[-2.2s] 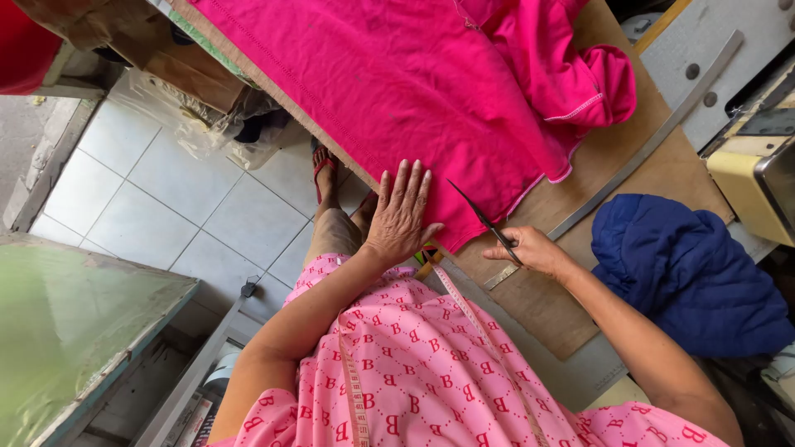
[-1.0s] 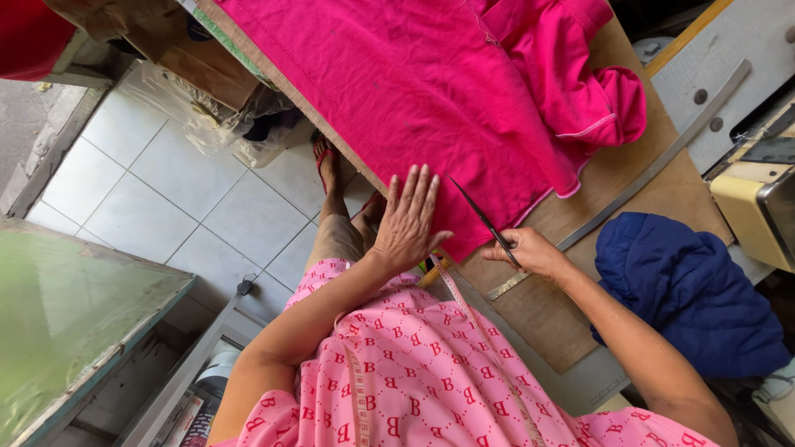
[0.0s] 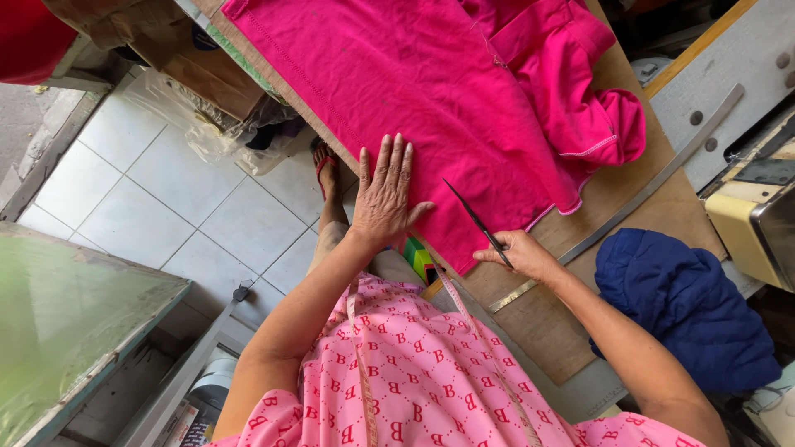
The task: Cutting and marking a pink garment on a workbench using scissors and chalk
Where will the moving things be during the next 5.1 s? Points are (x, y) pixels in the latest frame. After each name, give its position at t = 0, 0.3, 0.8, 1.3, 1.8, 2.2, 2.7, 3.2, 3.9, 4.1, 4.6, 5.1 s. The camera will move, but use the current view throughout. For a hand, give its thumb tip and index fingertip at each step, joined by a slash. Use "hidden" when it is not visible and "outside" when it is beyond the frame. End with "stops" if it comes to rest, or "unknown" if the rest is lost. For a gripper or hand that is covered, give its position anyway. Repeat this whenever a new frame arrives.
black scissors: (487, 231) (487, 231) (479, 224) (472, 215) (465, 205) (465, 205) (458, 195) (452, 186) (441, 175) (444, 176) (435, 165) (430, 160)
pink polo shirt with white seams: (462, 106) (460, 105) (458, 104) (456, 99) (451, 94) (451, 90) (450, 88) (448, 81) (445, 75) (445, 74) (443, 73) (438, 67)
left hand: (437, 204)/(412, 146) (436, 204)/(411, 147) (434, 205)/(410, 146) (416, 182)/(387, 118) (414, 179)/(391, 118) (413, 177)/(389, 117) (412, 177)/(386, 115) (389, 144)/(357, 74) (387, 142)/(356, 74) (387, 142)/(355, 73) (386, 142)/(353, 73) (355, 100)/(319, 29)
right hand: (476, 254)/(491, 258) (476, 256)/(491, 259) (469, 249)/(484, 253) (460, 238)/(476, 242) (453, 227)/(468, 231) (454, 230)/(470, 233) (447, 219)/(462, 224) (440, 209)/(455, 212) (430, 199)/(445, 203) (433, 201)/(448, 205) (425, 189)/(439, 193) (419, 187)/(435, 189)

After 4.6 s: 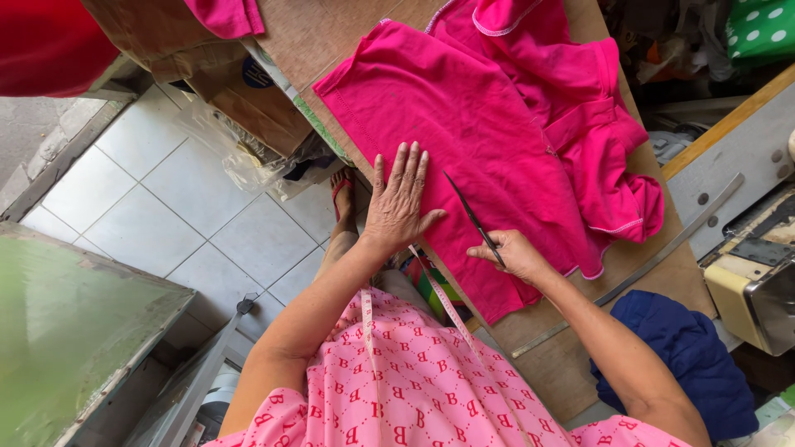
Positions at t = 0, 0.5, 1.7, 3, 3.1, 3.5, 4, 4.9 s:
black scissors: (481, 228) (477, 225) (468, 208) (461, 199) (462, 199) (455, 189) (452, 186) (439, 166)
pink polo shirt with white seams: (509, 165) (509, 164) (506, 157) (503, 154) (502, 153) (502, 153) (500, 152) (496, 149)
left hand: (449, 215)/(428, 155) (428, 179)/(405, 118) (424, 180)/(403, 115) unknown
right hand: (470, 250)/(482, 254) (466, 249)/(480, 251) (457, 230)/(473, 235) (453, 220)/(467, 224) (451, 222)/(467, 227) (443, 211)/(458, 217) (440, 210)/(456, 215) (427, 189)/(444, 196)

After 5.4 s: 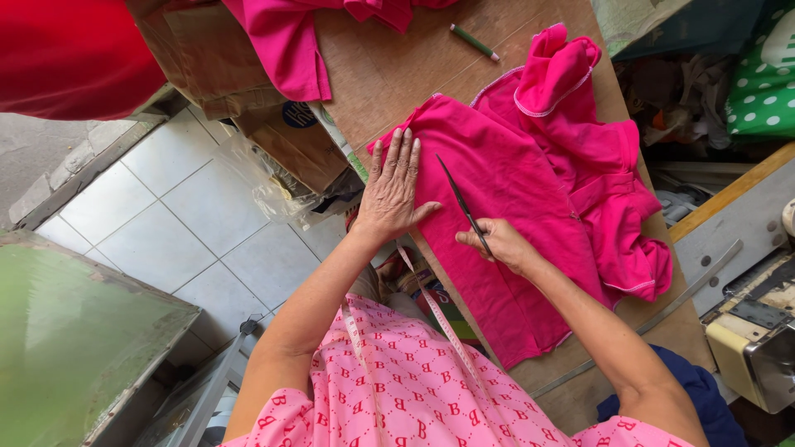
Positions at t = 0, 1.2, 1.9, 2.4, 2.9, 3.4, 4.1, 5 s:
black scissors: (470, 216) (456, 193) (447, 180) (445, 174) (437, 163) (432, 152) (494, 256) (568, 390)
pink polo shirt with white seams: (535, 219) (535, 220) (534, 222) (536, 220) (536, 218) (537, 219) (552, 220) (560, 245)
pink fabric strip: hidden hidden hidden hidden hidden hidden (455, 247) (473, 270)
left hand: (443, 210)/(419, 141) (441, 208)/(417, 140) (442, 206)/(419, 139) (440, 206)/(420, 141) (441, 209)/(417, 142) (441, 211)/(418, 144) (449, 213)/(426, 148) (463, 272)/(463, 272)
right hand: (457, 235)/(472, 243) (442, 212)/(457, 221) (430, 195)/(445, 207) (426, 195)/(439, 204) (420, 185)/(442, 193) (425, 174)/(436, 181) (493, 287)/(494, 271) (547, 397)/(557, 400)

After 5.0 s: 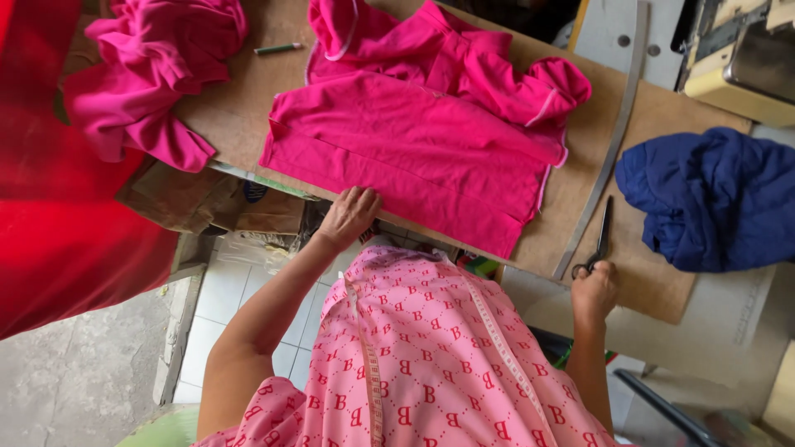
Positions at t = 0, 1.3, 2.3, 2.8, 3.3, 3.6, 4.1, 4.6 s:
pink polo shirt with white seams: (429, 124) (432, 107) (411, 125) (412, 155) (405, 159) (409, 141) (412, 139) (362, 165)
pink fabric strip: (379, 192) (209, 36) (218, 59) stops
left hand: (375, 200)/(377, 200) (210, 63)/(210, 45) (238, 145)/(232, 123) (267, 206)/(267, 198) (268, 240)/(267, 234) (373, 109)/(374, 98) (384, 97)/(394, 88) (256, 112)/(254, 113)
right hand: (585, 268)/(597, 264) (517, 189)/(547, 187) (526, 273)/(547, 256) (482, 297)/(486, 288) (467, 312)/(463, 303) (518, 218)/(533, 214) (503, 203)/(518, 199) (462, 246)/(470, 234)

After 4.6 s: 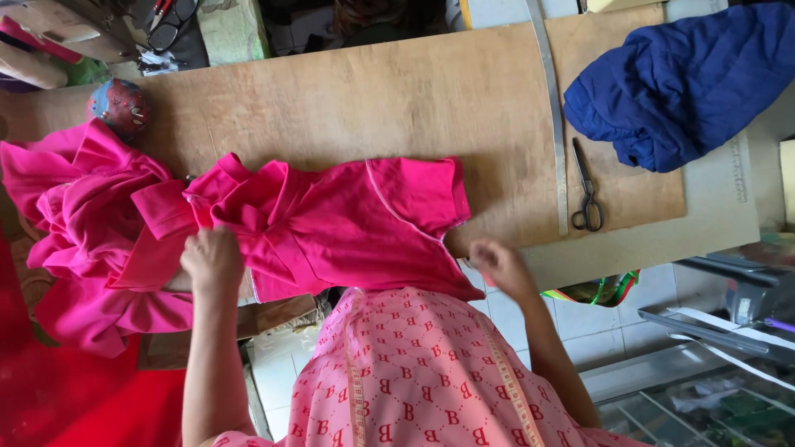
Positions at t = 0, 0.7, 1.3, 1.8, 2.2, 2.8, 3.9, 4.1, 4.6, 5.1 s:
pink polo shirt with white seams: (342, 230) (353, 228) (354, 224) (360, 223) (377, 222) (363, 219) (343, 222) stops
pink fabric strip: (159, 226) (159, 226) (159, 226) (159, 226) (159, 226) (159, 226) (159, 226) (159, 226) (192, 210) (196, 220)
left hand: (224, 244)/(222, 244) (422, 169)/(426, 132) (425, 147)/(436, 143) (450, 135)/(455, 128) (464, 133)/(476, 127) (425, 131)/(420, 125) (239, 177)/(237, 177) (108, 229)/(101, 231) (176, 199)/(155, 191) (190, 228)/(173, 214)
right hand: (471, 263)/(472, 247) (443, 186)/(451, 161) (456, 200)/(471, 194) (474, 199)/(484, 191) (482, 192)/(492, 186) (433, 155)/(438, 124) (426, 162)/(431, 128) stops

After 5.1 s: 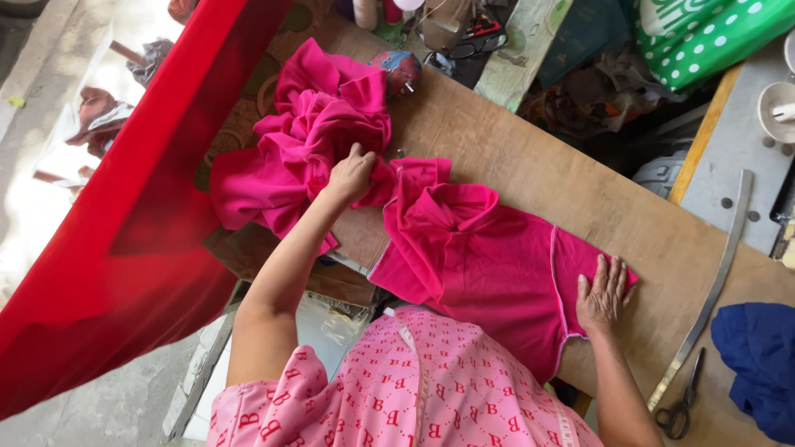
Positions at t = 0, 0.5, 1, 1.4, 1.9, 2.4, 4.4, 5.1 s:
pink polo shirt with white seams: (484, 268) (486, 267) (489, 269) (493, 265) (504, 275) (519, 301) (404, 228) (404, 228)
pink fabric strip: (370, 180) (424, 96) (452, 106) stops
pink buttoned shirt: (304, 137) (304, 137) (297, 137) (258, 152) (228, 164) (505, 239) (630, 282) (522, 284)
left hand: (372, 185)/(369, 167) (420, 79)/(408, 67) (355, 129)/(359, 119) (142, 90)/(150, 113) unknown
right hand: (582, 276)/(603, 254) (584, 273)/(603, 253) (584, 275)/(606, 254) (586, 275)/(608, 254) (592, 277)/(613, 256) (593, 281)/(613, 261) outside (632, 268)/(642, 261)

